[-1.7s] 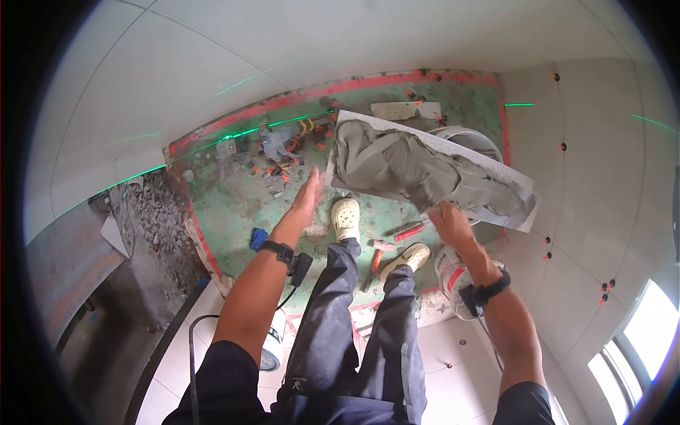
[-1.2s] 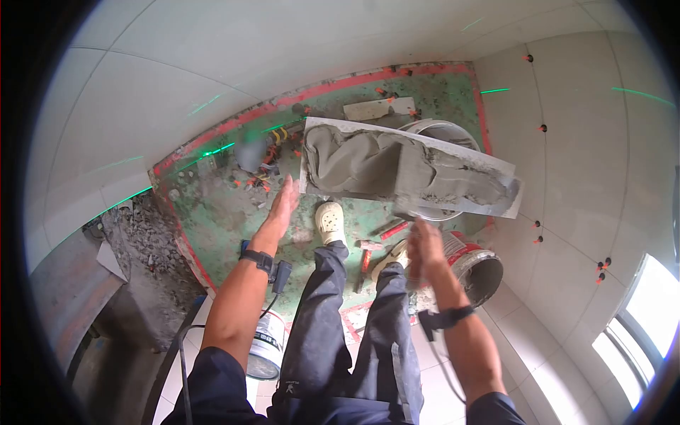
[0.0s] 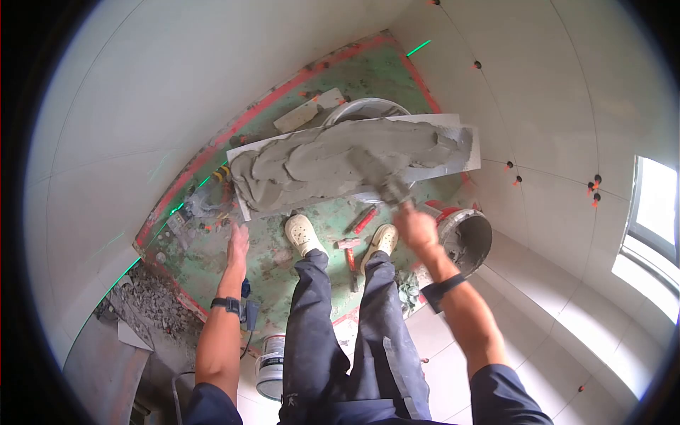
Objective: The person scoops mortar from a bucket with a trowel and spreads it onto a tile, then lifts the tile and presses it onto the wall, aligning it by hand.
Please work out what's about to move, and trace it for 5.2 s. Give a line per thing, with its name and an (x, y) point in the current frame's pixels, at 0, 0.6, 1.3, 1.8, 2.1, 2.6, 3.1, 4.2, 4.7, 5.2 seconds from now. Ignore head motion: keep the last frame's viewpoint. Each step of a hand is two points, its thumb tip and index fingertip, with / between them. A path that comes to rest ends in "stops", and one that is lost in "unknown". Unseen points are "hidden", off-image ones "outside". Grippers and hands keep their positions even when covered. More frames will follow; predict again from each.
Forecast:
mortar trowel with red handle: (391, 188) (379, 197) (493, 165) (480, 188) (478, 207) (490, 173) (454, 180) (349, 204) (303, 209) (289, 228)
left hand: (231, 224)/(244, 225) (271, 258)/(276, 263) (339, 260)/(335, 265) (410, 257)/(402, 261) (401, 266)/(394, 272) (409, 252)/(401, 259) (388, 265)/(384, 273) (297, 291)/(302, 294) (293, 300)/(301, 301) (276, 307)/(288, 304)
right hand: (395, 216)/(406, 211) (398, 210)/(393, 222) (496, 193)/(501, 191) (487, 206)/(483, 206) (484, 223)/(481, 224) (497, 189)/(492, 193) (468, 200)/(467, 204) (362, 224)/(361, 235) (317, 229)/(321, 233) (307, 242)/(318, 232)

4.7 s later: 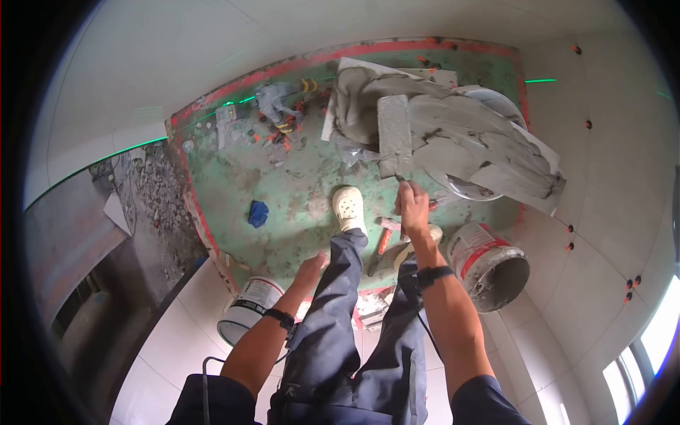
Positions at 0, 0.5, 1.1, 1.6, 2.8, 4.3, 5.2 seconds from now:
mortar trowel with red handle: (395, 159) (382, 168) (320, 143) (312, 168) (498, 189) (577, 215) (574, 176)
left hand: (320, 254)/(325, 259) (299, 252)/(310, 255) (276, 258)/(291, 259) (286, 259)/(302, 261) (288, 236)/(293, 240) (498, 216)/(475, 223) (481, 226)/(466, 230)
right hand: (402, 188)/(399, 195) (400, 194)/(413, 189) (334, 146)/(348, 159) (324, 178)/(341, 173) (491, 217)/(502, 218) (582, 230)/(580, 226) (585, 186)/(580, 185)

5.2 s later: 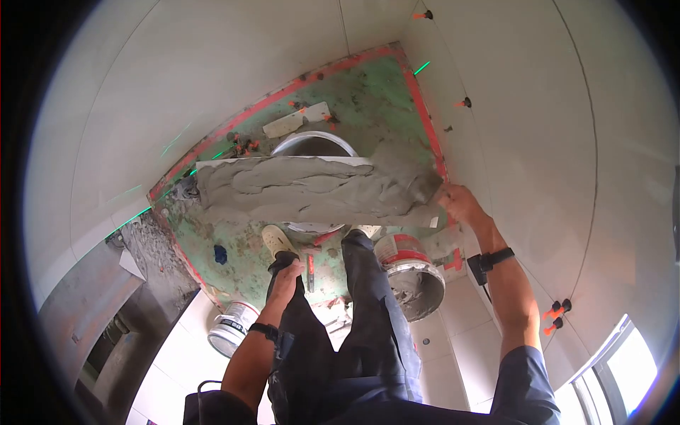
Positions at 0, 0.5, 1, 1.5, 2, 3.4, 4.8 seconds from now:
mortar trowel with red handle: (421, 185) (401, 195) (371, 202) (280, 196) (269, 216) (178, 188) (204, 217)
left hand: (295, 263)/(302, 263) (202, 200)/(208, 203) (184, 163)/(200, 170) unknown
right hand: (439, 194)/(441, 191) (413, 207)/(414, 213) (380, 217)/(374, 227) (294, 207)/(294, 218) (281, 227)/(282, 240) (181, 193)/(187, 198) (202, 240)/(214, 236)

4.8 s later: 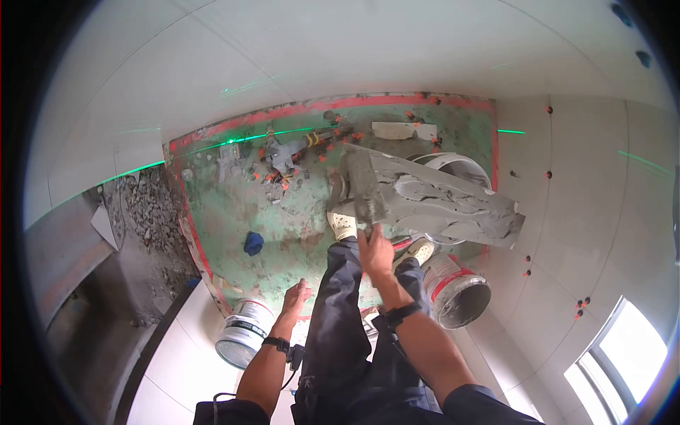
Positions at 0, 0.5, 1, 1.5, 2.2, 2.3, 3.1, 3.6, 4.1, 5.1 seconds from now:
mortar trowel with red handle: (368, 204) (385, 210) (353, 215) (394, 206) (414, 234) (426, 230) (470, 223) (480, 230) (488, 247) (506, 241)
left hand: (303, 279)/(308, 285) (320, 269)/(323, 273) (313, 270)/(317, 275) (320, 271)/(322, 276) (326, 271)/(325, 275) (326, 270)/(326, 275) (329, 268)/(329, 272) (328, 271)/(327, 270) (340, 265)/(337, 269) (374, 269)/(368, 273)
right hand: (361, 232)/(374, 230) (391, 230)/(385, 236) (368, 234)/(363, 243) (394, 233)/(405, 221) (425, 245)/(431, 240) (433, 248)/(440, 240) (467, 246)/(474, 245) (480, 255)/(487, 250) (486, 270)/(493, 264) (499, 260)/(505, 261)

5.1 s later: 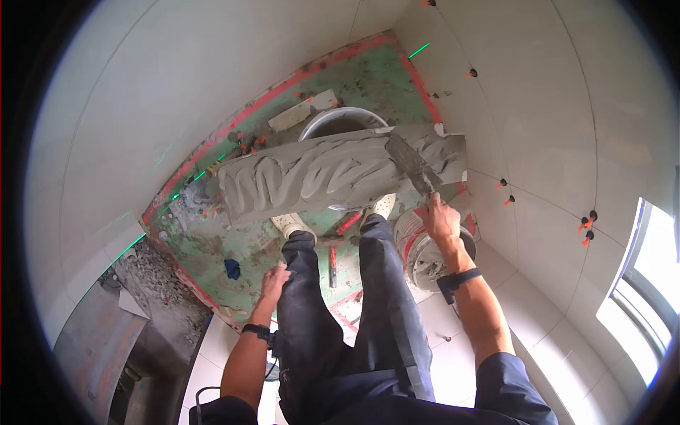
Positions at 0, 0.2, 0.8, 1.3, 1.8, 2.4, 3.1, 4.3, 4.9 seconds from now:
mortar trowel with red handle: (424, 178) (446, 173) (470, 160) (475, 132) (433, 142) (378, 168) (463, 167) (442, 186) (455, 160)
left hand: (280, 263)/(286, 266) (309, 256)/(315, 259) (326, 251)/(326, 258) (371, 235)/(372, 244) (352, 236)/(354, 241) (307, 252)/(310, 257) (316, 253)/(318, 259) (326, 247)/(327, 253) (327, 244)/(327, 251)
right hand: (422, 206)/(434, 204) (439, 198)/(449, 198) (478, 181)/(484, 174) (489, 147)/(487, 143) (449, 153)/(448, 154) (399, 182)/(398, 190) (469, 198)/(473, 189) (455, 208)/(455, 205) (449, 191)/(461, 186)

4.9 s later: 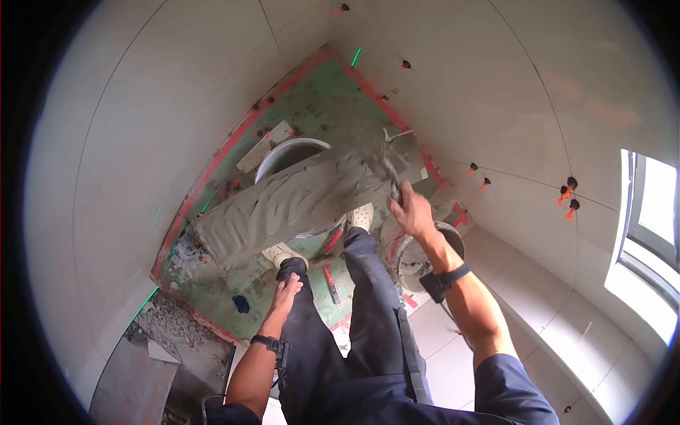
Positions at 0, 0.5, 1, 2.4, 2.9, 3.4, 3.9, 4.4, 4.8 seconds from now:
mortar trowel with red handle: (389, 168) (425, 176) (411, 196) (447, 212) (424, 230) (378, 257) (312, 278) (297, 287) (262, 277)
left hand: (293, 273)/(300, 278) (301, 272)/(305, 278) (319, 269)/(321, 275) (350, 264)/(351, 270) (352, 269)/(352, 275) (288, 303)/(294, 304) (259, 341)/(265, 342) (272, 327)/(280, 325) (266, 339)/(273, 338)
right hand: (389, 201)/(402, 192) (423, 201)/(433, 198) (426, 205)/(421, 217) (456, 230)/(453, 232) (432, 248)/(431, 253) (386, 270)/(386, 275) (322, 292)/(322, 297) (310, 298)/(311, 304) (277, 294)/(282, 287)

